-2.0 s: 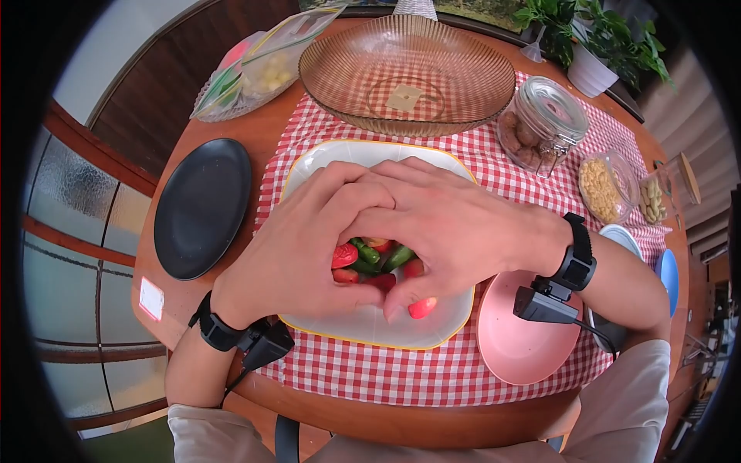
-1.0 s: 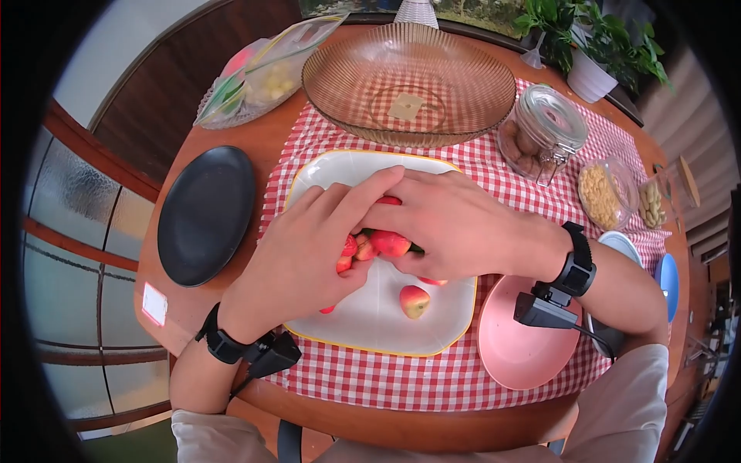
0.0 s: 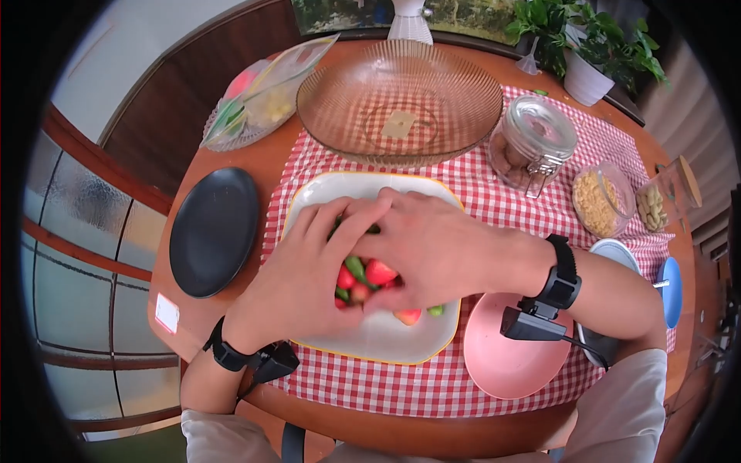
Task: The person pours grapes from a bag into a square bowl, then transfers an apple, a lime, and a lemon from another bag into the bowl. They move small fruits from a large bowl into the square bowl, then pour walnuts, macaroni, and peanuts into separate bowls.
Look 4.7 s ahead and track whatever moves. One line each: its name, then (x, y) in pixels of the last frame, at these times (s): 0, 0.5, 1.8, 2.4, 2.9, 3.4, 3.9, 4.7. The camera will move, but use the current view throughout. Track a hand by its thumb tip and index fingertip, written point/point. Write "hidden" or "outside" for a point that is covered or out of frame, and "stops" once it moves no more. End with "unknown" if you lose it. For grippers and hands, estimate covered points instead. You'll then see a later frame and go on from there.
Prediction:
small green pepper: hidden hidden (377, 240) (416, 113) (405, 112) stops
small red apple: hidden hidden hidden hidden hidden (386, 236) (391, 184) hidden
left hand: (360, 297)/(380, 204) (341, 247)/(347, 176) (352, 263)/(353, 185) (368, 280)/(363, 199) (360, 276)/(359, 211) (358, 274)/(359, 212) (367, 267)/(358, 200) (261, 181)/(261, 168)
right hand: (374, 305)/(348, 250) (361, 247)/(350, 202) (361, 252)/(352, 221) (409, 149)/(388, 146) (390, 236)/(400, 212) (388, 249)/(380, 219) (365, 219)/(351, 162) (390, 212)/(373, 213)

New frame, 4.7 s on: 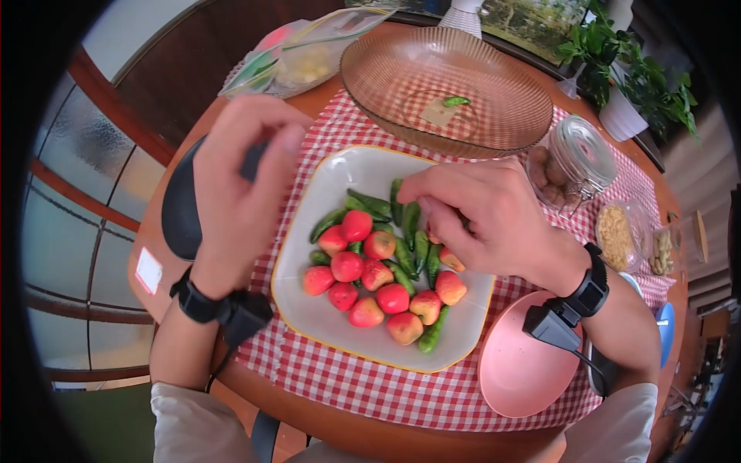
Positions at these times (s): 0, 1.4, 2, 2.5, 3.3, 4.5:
small red-yellow apple: hidden (285, 143) (475, 71) (433, 92) stops
small green pepper: hidden hidden hidden (415, 217) (412, 91) (412, 91)
small green pepper: hidden hidden hidden hidden (414, 206) (436, 165)
left hand: (295, 134)/(298, 120) (286, 154)/(291, 134) (371, 111)/(393, 68) (385, 259)/(400, 183) (383, 253)/(395, 199) (369, 232)/(393, 190)
right hand: (433, 202)/(414, 198) (405, 229)/(431, 205) (405, 233)/(427, 204) (408, 233)/(413, 209) (435, 201)/(411, 191) (460, 180)/(458, 169)

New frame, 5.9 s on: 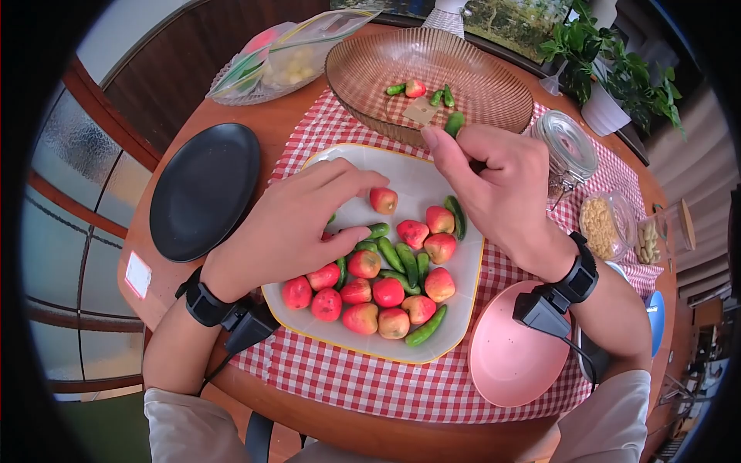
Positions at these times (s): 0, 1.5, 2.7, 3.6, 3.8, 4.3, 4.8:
left hand: (352, 236)/(383, 187) (355, 232)/(375, 202) (342, 243)/(367, 217) (359, 291)/(381, 225) (362, 281)/(383, 225) (346, 234)/(365, 211) (357, 247)/(369, 210)
right hand: (425, 141)/(462, 168) (395, 234)/(398, 208) (434, 189)/(417, 178) (396, 237)/(396, 209) (390, 249)/(390, 204) (400, 246)/(389, 205) (399, 382)/(368, 348)

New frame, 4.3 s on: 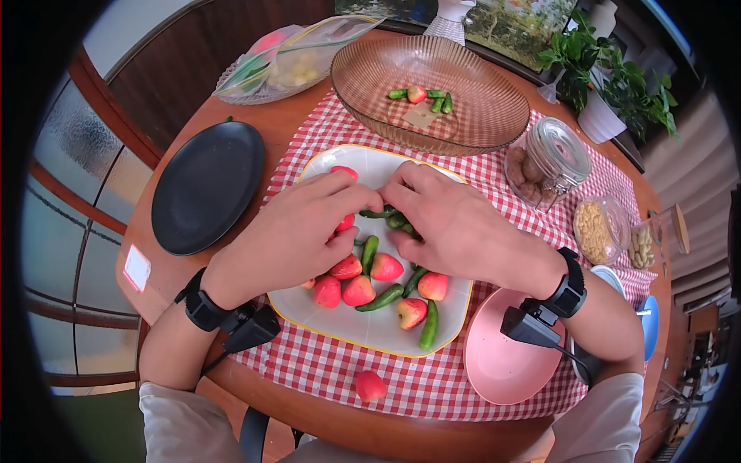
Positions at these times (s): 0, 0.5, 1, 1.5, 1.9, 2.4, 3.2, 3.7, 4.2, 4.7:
small red apple: (370, 385) (370, 385) (374, 379) (401, 236) (423, 98) stops
long green pepper: hidden hidden hidden hidden hidden (396, 221) (397, 162) (461, 111) stops
small green pepper: hidden hidden hidden hidden hidden (352, 236) (344, 185) (353, 203) (367, 198) (398, 119)
left hand: (346, 232)/(365, 209) (357, 244)/(369, 209) (358, 241)/(367, 208) (343, 221)/(373, 202) (344, 236)/(373, 198) (335, 250)/(372, 223) (339, 200)/(361, 183) (347, 217)/(376, 159) (351, 234)/(393, 157) (332, 230)/(387, 193)
right hand: (398, 245)/(389, 205) (396, 375)/(367, 340) (398, 389)/(373, 375) (459, 130)/(438, 85) (403, 232)/(395, 199) (400, 241)/(402, 213) (412, 183)/(400, 153) (392, 226)/(375, 194) (399, 233)/(386, 222) (436, 175)/(426, 174)

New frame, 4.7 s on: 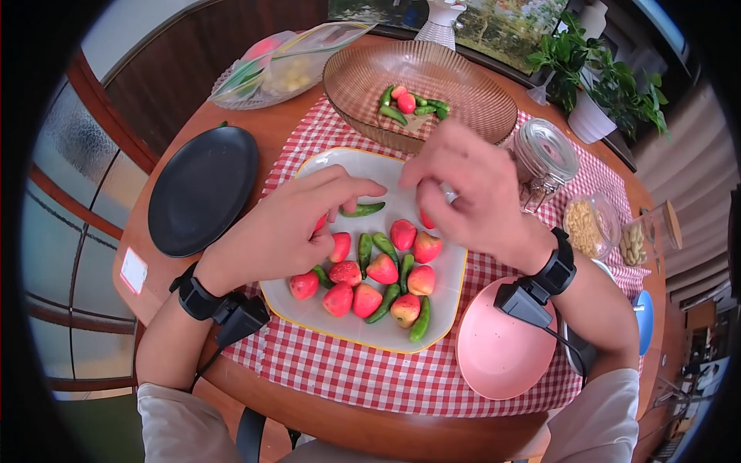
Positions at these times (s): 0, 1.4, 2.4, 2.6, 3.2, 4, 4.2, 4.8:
curved green pepper: (362, 210) (362, 210) (365, 219) (363, 228) (408, 153) (425, 114) hidden hidden
slender green pepper: (386, 245) (386, 245) (386, 245) (386, 245) (386, 245) (386, 245) (386, 245) (402, 232)
left hand: (324, 231)/(376, 194) (344, 224)/(347, 201) (342, 232)/(342, 213) (336, 241)/(339, 221) (359, 224)/(336, 201) (343, 224)/(331, 216) (356, 216)/(353, 207) (360, 229)/(361, 208)
right hand: (423, 175)/(413, 175) (425, 169)/(416, 169) (381, 234)/(389, 214) (383, 240)/(389, 220) (409, 184)/(430, 179) (395, 210)/(411, 207) (397, 263)/(384, 243) (404, 241)/(390, 232)

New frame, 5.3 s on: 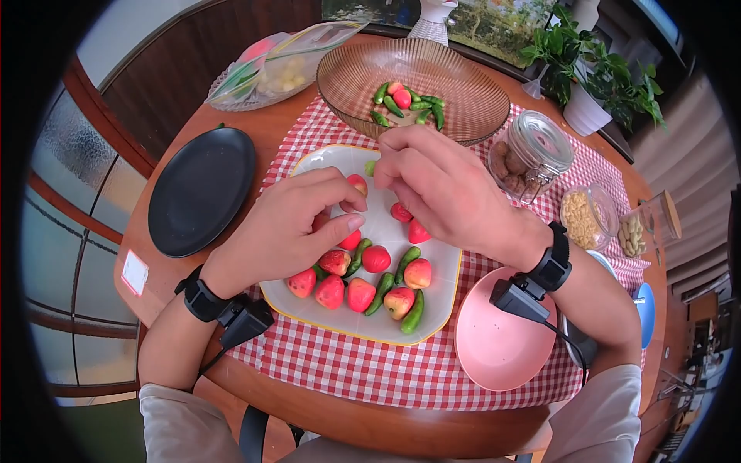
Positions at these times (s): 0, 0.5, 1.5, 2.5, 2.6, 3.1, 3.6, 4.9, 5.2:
slender green pepper: (372, 168) (382, 157) hidden hidden hidden hidden hidden hidden hidden
curved green pepper: (380, 293) (380, 293) (380, 293) (363, 240) (371, 212) (425, 125) hidden hidden hidden
dark green pepper: hidden hidden hidden (325, 255) (325, 255) (340, 267) (344, 269) (340, 215) (370, 205)
left hand: (355, 225)/(355, 209) (346, 227)/(352, 213) (344, 228)/(352, 212) (320, 210)/(327, 202) (306, 228)/(316, 214) (330, 261)/(321, 236) (328, 273)/(325, 241) (345, 191)/(351, 194) (353, 210)/(367, 197)
right hand: (398, 189)/(389, 179) (405, 189)/(393, 168) (415, 184)/(397, 175) (387, 248)/(386, 231) (387, 231)/(390, 217) (425, 138)/(447, 148) (389, 248)/(388, 225) (377, 222)/(361, 189) (380, 216)/(374, 198)

